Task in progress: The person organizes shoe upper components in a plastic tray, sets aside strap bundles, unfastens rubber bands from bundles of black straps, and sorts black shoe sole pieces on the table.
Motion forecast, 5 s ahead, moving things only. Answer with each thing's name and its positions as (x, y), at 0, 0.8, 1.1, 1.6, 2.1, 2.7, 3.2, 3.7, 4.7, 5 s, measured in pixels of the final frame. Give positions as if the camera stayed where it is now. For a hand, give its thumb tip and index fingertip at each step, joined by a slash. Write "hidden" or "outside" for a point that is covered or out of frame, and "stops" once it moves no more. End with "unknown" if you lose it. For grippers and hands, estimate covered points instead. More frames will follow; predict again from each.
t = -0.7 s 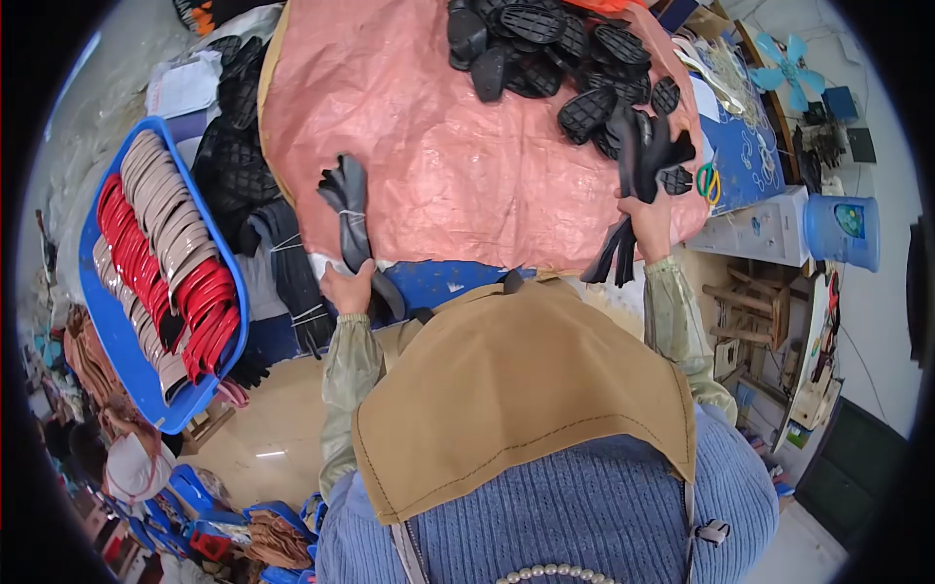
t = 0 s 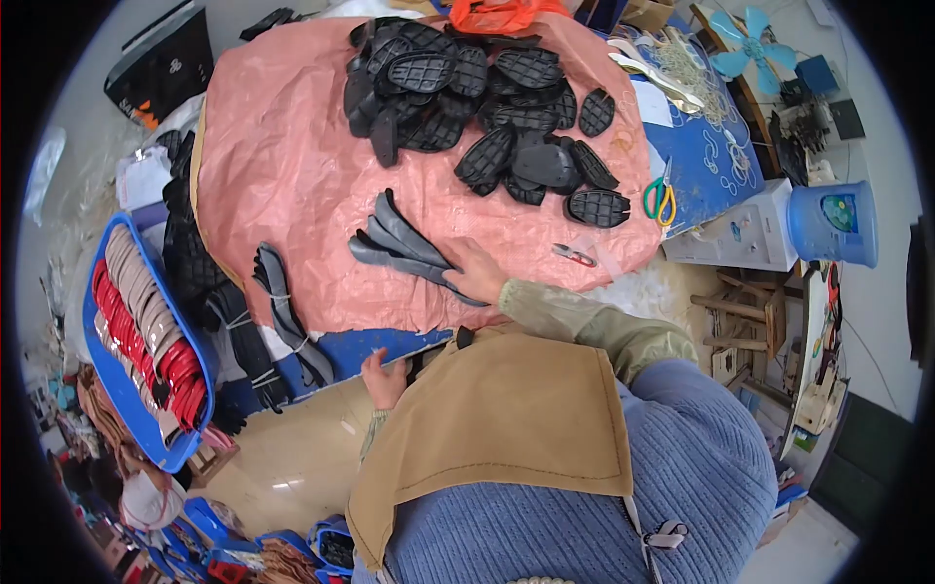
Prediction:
loose bunch of gray-black straps: (413, 254) (522, 256) stops
green and yellow scissors: (660, 196) (660, 196) (669, 168) (710, 139) (710, 139) hidden hidden hidden hidden hidden
pink woven sheet: (394, 182) (394, 182) (394, 182) (406, 188) (422, 191) (487, 193) (461, 176) stops
left hand: (398, 361)/(379, 347) (433, 311)/(425, 310) (460, 308)/(454, 311) (459, 319)/(459, 322) (461, 326)/(462, 328) (553, 310)/(555, 314) (525, 230)/(529, 229) (859, 425)/(876, 384) unknown
right hand: (450, 269)/(446, 243) (655, 195)/(668, 190) (663, 183)/(671, 172) (633, 121)/(638, 122) (652, 105)/(653, 118) (692, 102)/(698, 113) (716, 129)/(715, 128) (656, 248)/(652, 243) (663, 166)/(667, 171) (685, 168)/(684, 165)

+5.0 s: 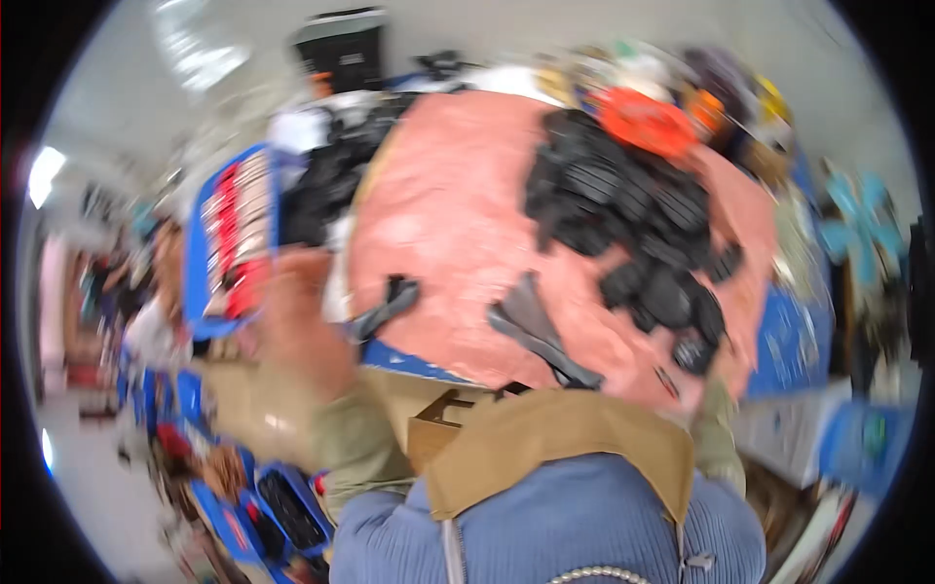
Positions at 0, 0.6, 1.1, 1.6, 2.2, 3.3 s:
black shoe sole piece: (707, 312) (776, 325) (513, 325) (470, 320) (466, 331) (472, 326)
left hand: (313, 297)/(326, 287) (445, 349)/(449, 341) (421, 338)/(426, 324) (404, 325)/(406, 321) (396, 321)/(400, 317) (397, 326)/(393, 330)
right hand: (718, 326)/(721, 324) (682, 317)/(690, 310) (502, 328)/(509, 315) (427, 341)/(430, 302) (414, 354)/(416, 308) (421, 354)/(434, 313)

